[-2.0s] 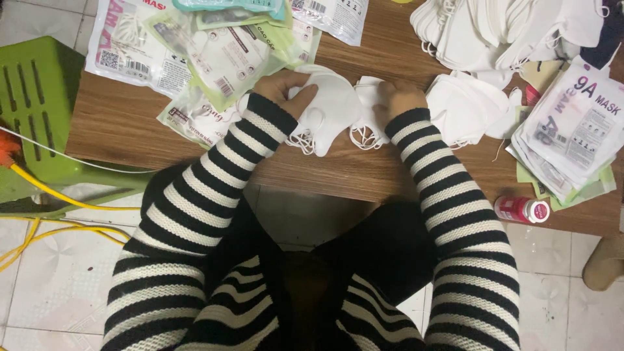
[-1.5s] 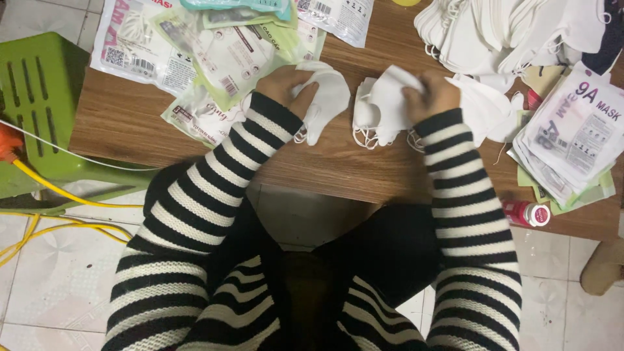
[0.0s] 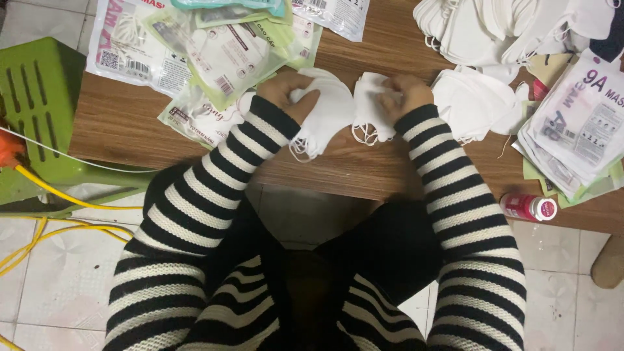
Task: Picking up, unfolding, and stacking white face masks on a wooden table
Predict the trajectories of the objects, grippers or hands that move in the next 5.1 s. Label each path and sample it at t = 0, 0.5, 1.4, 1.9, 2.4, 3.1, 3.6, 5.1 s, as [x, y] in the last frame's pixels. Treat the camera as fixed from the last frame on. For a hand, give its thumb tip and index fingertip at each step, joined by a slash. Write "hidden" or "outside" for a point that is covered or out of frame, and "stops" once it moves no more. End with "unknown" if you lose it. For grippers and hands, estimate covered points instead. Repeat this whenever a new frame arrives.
stack of white face masks: [322, 109] [322, 108] [326, 118] [323, 118] [322, 120] [330, 126] [326, 109] [332, 106]
white face mask: [372, 101] [375, 102] [333, 127] [332, 121] [329, 126] [336, 131] [326, 114] hidden
white face mask: hidden hidden [387, 105] [387, 105] [387, 105] [377, 102] [406, 68] [342, 106]
left hand: [322, 92]/[310, 79] [311, 93]/[308, 85] [317, 86]/[311, 89] [316, 100]/[311, 89] [311, 104]/[305, 93] [324, 102]/[320, 95] [308, 88]/[305, 74] [318, 106]/[334, 95]
right hand: [380, 95]/[385, 82] [379, 110]/[390, 87] [345, 109]/[351, 105] [318, 284]/[303, 282] [398, 195]/[409, 188] [383, 104]/[399, 80] [430, 62]/[433, 55] [357, 96]/[364, 86]

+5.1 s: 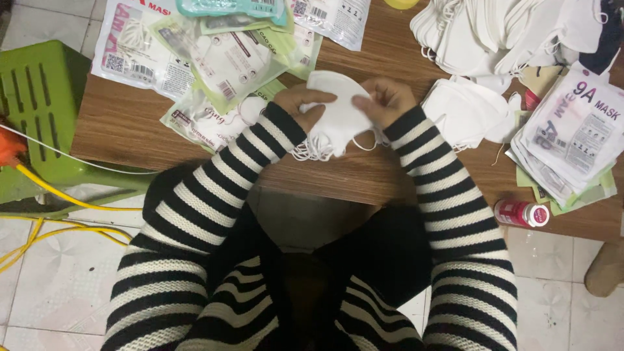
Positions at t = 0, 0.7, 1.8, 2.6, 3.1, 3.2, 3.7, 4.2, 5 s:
stack of white face masks: [330, 109] [319, 96] [324, 107] [323, 102] [323, 101] [324, 102] [317, 95] [324, 104] [321, 98]
white face mask: [339, 109] [322, 94] hidden hidden hidden hidden hidden hidden hidden
white face mask: hidden [375, 110] [344, 116] [328, 100] [328, 99] [329, 99] [320, 93] hidden hidden
white face mask: hidden hidden hidden [377, 103] [379, 104] [381, 103] [372, 89] [335, 110] [325, 98]
left hand: [317, 110]/[332, 99] [310, 86]/[309, 75] [329, 100]/[324, 94] [317, 91]/[312, 92] [309, 86]/[312, 89] [310, 92]/[310, 90] [308, 87]/[304, 89] [319, 91]/[318, 96] [309, 86]/[308, 85]
right hand: [354, 100]/[361, 91] [391, 103]/[395, 87] [357, 102]/[359, 94] [377, 113]/[398, 83] [397, 98]/[399, 94] [403, 96]/[404, 94] [393, 82]/[395, 79] [350, 100]/[354, 100] [375, 112]/[396, 81]

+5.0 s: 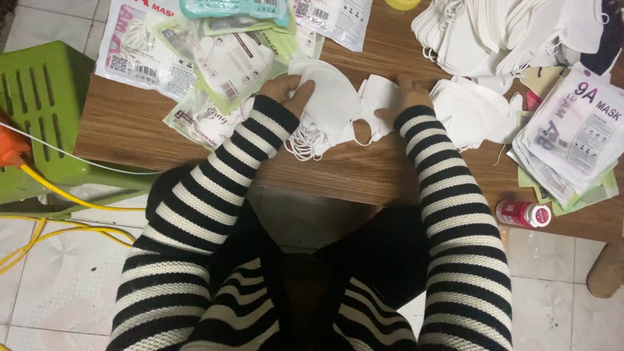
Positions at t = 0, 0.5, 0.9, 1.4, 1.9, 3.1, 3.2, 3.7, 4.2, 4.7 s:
stack of white face masks: [324, 98] [322, 95] [320, 100] [327, 106] [325, 106] [328, 107] [328, 106] [317, 88] [316, 68] [336, 105]
white face mask: [378, 101] [393, 91] [351, 110] [337, 114] [330, 108] hidden hidden hidden hidden hidden
white face mask: hidden [368, 110] [371, 109] [374, 107] [378, 106] [343, 113] [342, 112] [321, 86] [320, 64] [338, 102]
small bunch of white face masks: [330, 137] [330, 137] [330, 137] [330, 137] [330, 137] [330, 137] [330, 137] [330, 137] [327, 133] [392, 104]
left hand: [312, 86]/[311, 85] [311, 84]/[308, 85] [317, 87]/[314, 88] [327, 94]/[321, 96] [314, 93]/[311, 88] [317, 89]/[316, 96] [317, 88]/[318, 97] [304, 78]/[295, 79] [282, 54]/[291, 49] [310, 89]/[315, 83]
right hand: [378, 113]/[399, 81] [409, 79]/[413, 76] [366, 93]/[372, 86] [349, 99]/[353, 95] [380, 101]/[388, 84] [355, 99]/[362, 97] [352, 99]/[359, 98] [359, 88]/[358, 86] [332, 133]/[344, 96] [401, 110]/[407, 84]

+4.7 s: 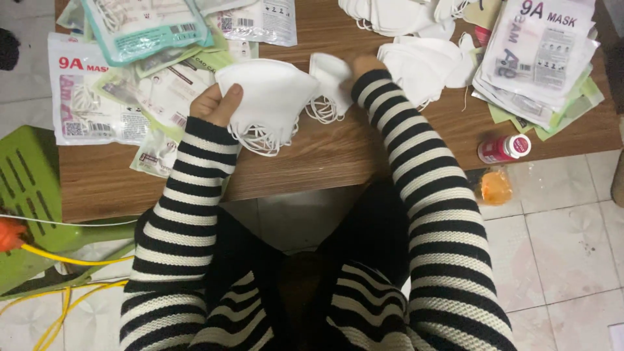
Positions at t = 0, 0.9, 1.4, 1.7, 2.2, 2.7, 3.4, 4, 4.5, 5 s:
stack of white face masks: [267, 99] [294, 125] [295, 129] [300, 132] [286, 127] [288, 132] [298, 130] [289, 128] [296, 131] [300, 132]
white face mask: [270, 96] [296, 123] [297, 126] [301, 128] hidden hidden hidden hidden hidden hidden
small bunch of white face masks: [330, 82] [374, 74] [376, 78] [376, 78] hidden hidden hidden hidden hidden hidden
white face mask: hidden hidden [396, 61] [402, 66] [318, 110] [299, 130] [302, 130] [291, 127] hidden hidden
white face mask: hidden hidden hidden hidden [377, 69] [377, 69] [390, 76] [328, 112] [298, 132] [300, 134]
left hand: [234, 91]/[241, 85] [275, 119]/[256, 106] [273, 120]/[275, 114] [277, 119]/[281, 121] [273, 115]/[276, 112] [272, 115]/[280, 113] [276, 126]/[269, 106] [279, 122]/[285, 114] [283, 123]/[286, 121] [285, 128]/[288, 126]
right hand: [347, 85]/[345, 57] [399, 73]/[404, 42] [401, 77]/[409, 51] [409, 80]/[412, 68] [326, 106]/[328, 79] [305, 129]/[305, 102] [399, 88]/[412, 64] [348, 104]/[349, 94] [327, 111]/[329, 103] [396, 84]/[410, 69]

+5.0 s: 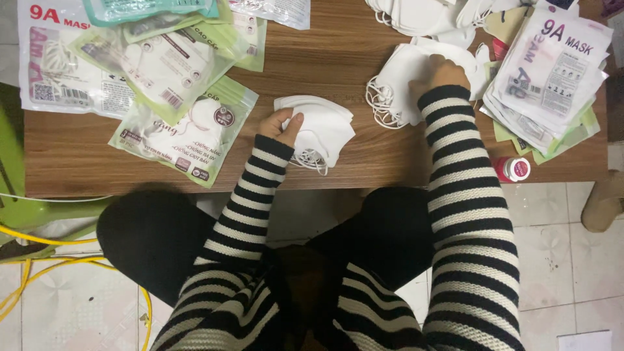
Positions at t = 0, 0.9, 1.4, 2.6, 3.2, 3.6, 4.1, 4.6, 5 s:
white face mask: [409, 76] [396, 68] [326, 131] [317, 122] [313, 121] hidden hidden hidden hidden
white face mask: hidden hidden [413, 75] [404, 74] [401, 64] [327, 121] [320, 122] stops
left hand: [299, 118]/[302, 116] [298, 113]/[299, 110] [293, 108]/[302, 108] [287, 109]/[293, 102] [287, 109]/[291, 102] [290, 103]/[294, 102] [295, 106]/[298, 105] stops
right hand: [416, 84]/[432, 70] [431, 51]/[427, 45] [338, 113]/[341, 113] [412, 85]/[431, 57] [425, 56]/[424, 51] [339, 105]/[343, 101] [334, 103]/[339, 99] [421, 87]/[433, 68] [430, 78]/[433, 68]

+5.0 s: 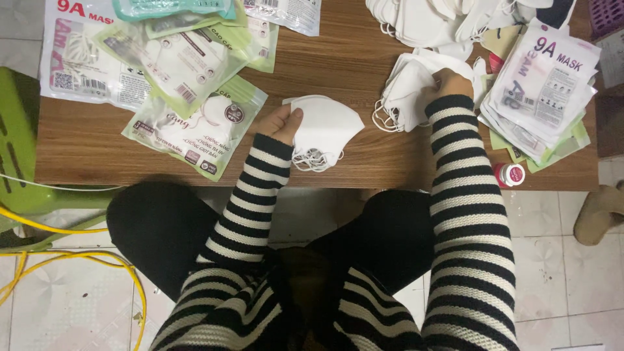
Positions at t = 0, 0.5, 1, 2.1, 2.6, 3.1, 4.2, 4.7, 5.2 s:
white face mask: [417, 82] [420, 82] [347, 102] [324, 127] [321, 128] hidden hidden hidden hidden
white face mask: hidden hidden hidden [416, 81] [399, 80] [332, 133] [328, 132] [328, 131] hidden
white face mask: hidden hidden hidden hidden hidden [427, 83] [417, 81] [402, 77] [332, 133]
right hand: [433, 89]/[436, 79] [441, 78]/[442, 73] [388, 78]/[394, 75] [415, 96]/[435, 74] [412, 72]/[418, 65] [330, 121]/[338, 114] [430, 90]/[437, 82] [428, 71]/[429, 69] [334, 120]/[340, 115]

